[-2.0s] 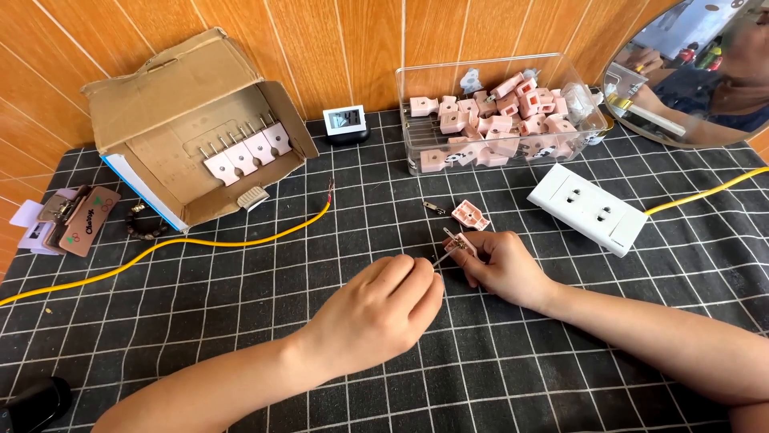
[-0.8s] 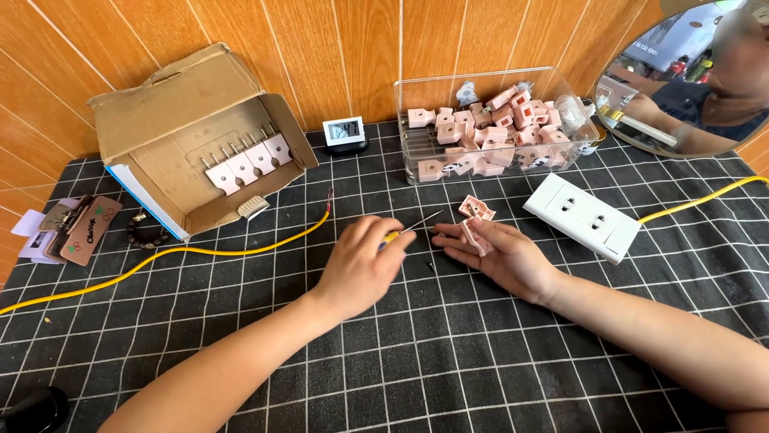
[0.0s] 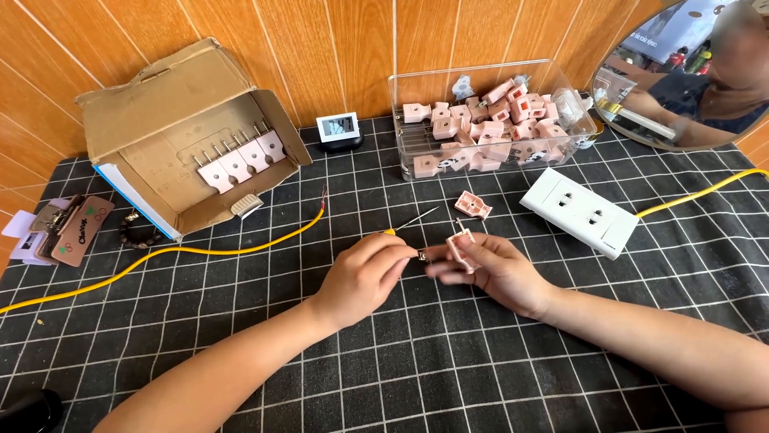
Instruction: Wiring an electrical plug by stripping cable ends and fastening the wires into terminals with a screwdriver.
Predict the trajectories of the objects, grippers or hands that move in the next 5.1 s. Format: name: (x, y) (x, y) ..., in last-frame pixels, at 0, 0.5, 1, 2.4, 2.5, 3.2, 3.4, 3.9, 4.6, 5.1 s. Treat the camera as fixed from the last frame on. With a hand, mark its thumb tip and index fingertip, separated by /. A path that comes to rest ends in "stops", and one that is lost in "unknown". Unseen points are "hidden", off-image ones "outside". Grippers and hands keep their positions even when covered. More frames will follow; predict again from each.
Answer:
yellow and blue screwdriver: (390, 232) (390, 232) (390, 232) (399, 261) (401, 268) (397, 272) (399, 275) (396, 270) (399, 274) (371, 243)
pink plug body with prongs: (463, 250) (447, 281) (446, 281) (470, 233) (468, 236) (465, 239) (464, 239) (462, 242) (461, 240) (482, 200)
small metal plug terminal: (422, 255) (434, 275) (433, 275) hidden hidden hidden hidden hidden hidden hidden
left hand: (407, 256)/(414, 253) (420, 276)/(429, 278) (423, 273)/(430, 270) (394, 274)/(400, 252) (396, 279)/(403, 263) (395, 279)/(404, 265) (403, 292)/(398, 262) (393, 284)/(403, 268) (401, 287)/(404, 281) (365, 251)/(370, 239)
right hand: (461, 236)/(449, 261) (440, 271)/(444, 299) (437, 283)/(449, 303) (463, 234)/(454, 234) (461, 235)/(453, 234) (456, 247)/(454, 230) (458, 251)/(453, 234) (456, 253)/(448, 234) (455, 252)/(447, 245) (476, 209)/(477, 207)

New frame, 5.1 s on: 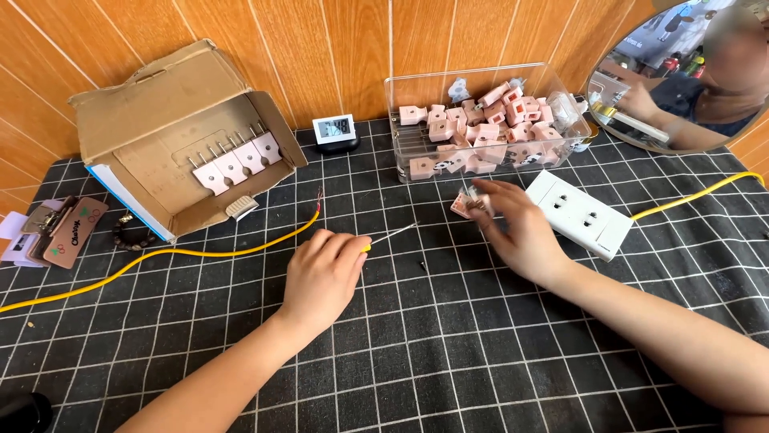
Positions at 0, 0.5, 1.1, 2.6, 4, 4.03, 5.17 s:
pink plug body with prongs: (478, 202) (465, 228) (437, 288) (423, 283) (443, 243) (437, 247) (429, 267)
pink plug cover half: (461, 206) (445, 226) (410, 289) (407, 288) hidden hidden hidden
left hand: (361, 254)/(366, 241) (376, 261)/(385, 246) (418, 318)/(405, 267) (416, 308)/(401, 265) (396, 288)/(398, 266) (397, 290)/(400, 267) (396, 298)/(399, 294)
right hand: (473, 211)/(474, 210) (457, 234)/(464, 254) (437, 281)/(418, 299) (423, 270)/(403, 279) (442, 243)/(439, 241) (438, 247)/(434, 244) (426, 267)/(417, 258)

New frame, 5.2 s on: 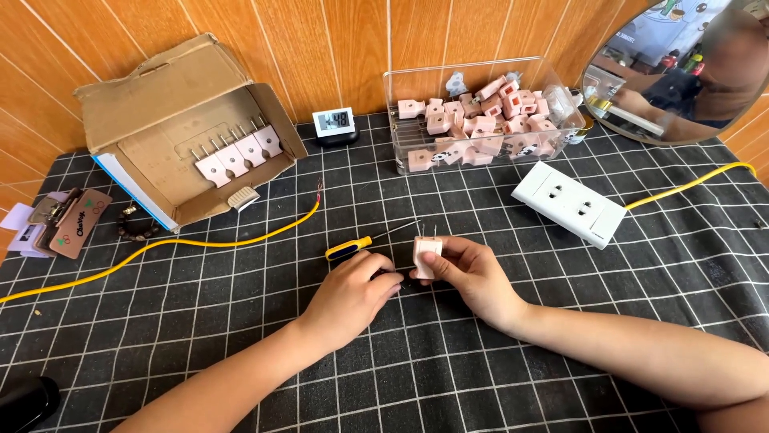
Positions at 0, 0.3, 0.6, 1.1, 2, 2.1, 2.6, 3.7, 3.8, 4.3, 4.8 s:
yellow and blue screwdriver: (363, 242) (363, 242) (363, 242) (363, 242) (363, 242) (363, 242) (362, 242) (355, 282) (358, 282) (369, 282) (372, 283)
pink plug body with prongs: (427, 255) (422, 253) (423, 252) (419, 255) (409, 272) (406, 274) (415, 259) stops
left hand: (394, 286)/(397, 283) (393, 283)/(388, 286) (396, 294)/(397, 289) (388, 297)/(390, 295) (399, 283)/(401, 280) (400, 286)/(395, 263) (353, 260)/(359, 228) (366, 279)/(339, 300) (366, 281)/(342, 299) (356, 299)/(375, 284) (356, 292)/(365, 302)
right hand: (423, 255)/(414, 247) (417, 264)/(411, 245) (418, 265)/(412, 244) (416, 268)/(409, 246) (400, 293)/(394, 264) (401, 296)/(393, 267) (410, 271)/(401, 254) (415, 275)/(401, 254) (415, 276)/(401, 250) (414, 276)/(401, 261) (413, 276)/(402, 263)

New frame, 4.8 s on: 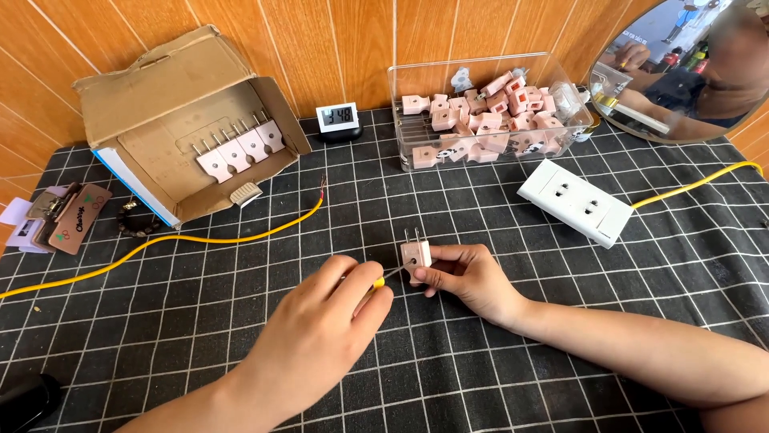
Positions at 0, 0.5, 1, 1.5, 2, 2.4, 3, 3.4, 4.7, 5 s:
yellow and blue screwdriver: (377, 283) (372, 280) (373, 284) (381, 281) (373, 281) (375, 279) (351, 234) (349, 240) stops
pink plug body with prongs: (416, 257) (415, 259) (417, 257) (415, 260) (416, 260) (418, 257) (418, 250) (383, 259) hidden (199, 183)
left hand: (361, 292)/(370, 302) (378, 292)/(362, 283) (390, 302)/(364, 275) (382, 307)/(385, 281) (372, 305)/(371, 279) (376, 294)/(369, 266) (351, 242)/(353, 228) (368, 268)/(373, 259) (191, 167)/(188, 167) (181, 161)/(175, 163)
right hand: (417, 275)/(406, 261) (418, 274)/(405, 259) (420, 271)/(406, 260) (418, 275)/(405, 262) (419, 274)/(407, 260) (420, 268)/(409, 267) (419, 257)/(416, 255) (408, 297)/(399, 256) (409, 307)/(397, 288) (408, 308)/(397, 292)

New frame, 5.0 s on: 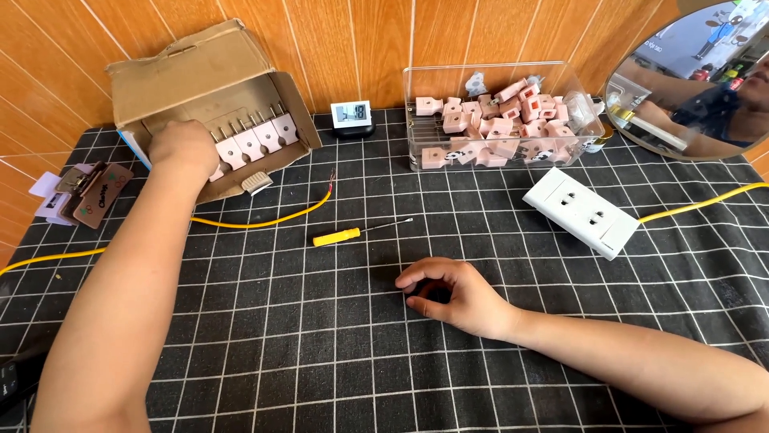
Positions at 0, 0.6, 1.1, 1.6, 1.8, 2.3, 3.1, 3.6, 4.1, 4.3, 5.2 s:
pink two-prong plug: (428, 106) (428, 106) (428, 106) (428, 106) (428, 106) (428, 106) (419, 113) (407, 71) (427, 242) (431, 235) (439, 223)
left hand: (201, 147)/(196, 148) (192, 156)/(203, 127) (176, 168)/(128, 195) (177, 164)/(143, 202) (262, 202)/(241, 207) (354, 246)/(369, 228) (350, 247)/(367, 230) (350, 248)/(368, 226) (352, 233)/(365, 220) (362, 238)/(365, 214) (366, 248)/(376, 241)
right hand: (407, 302)/(397, 286) (409, 304)/(397, 289) (410, 300)/(398, 290) (410, 298)/(397, 292) (406, 296)/(398, 291) (411, 279)/(401, 272) (422, 127)/(428, 109) (406, 78)/(407, 52) (443, 240)/(418, 224) (448, 234)/(422, 212) (454, 226)/(435, 199)

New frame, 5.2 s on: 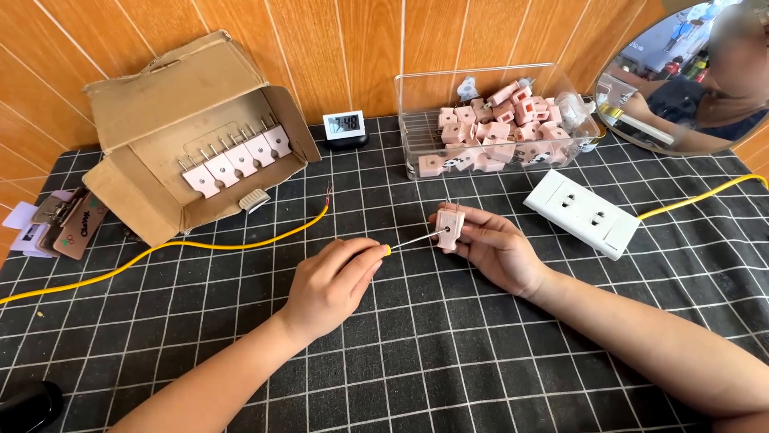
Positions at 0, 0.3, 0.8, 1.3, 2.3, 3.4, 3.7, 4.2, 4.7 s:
left hand: (376, 260)/(387, 252) (368, 260)/(390, 254) (380, 258)/(390, 248) (379, 256)/(389, 242) (377, 264)/(391, 243) (376, 258)/(386, 253) (385, 263)/(389, 234) (377, 258)/(388, 241) (380, 260)/(392, 243)

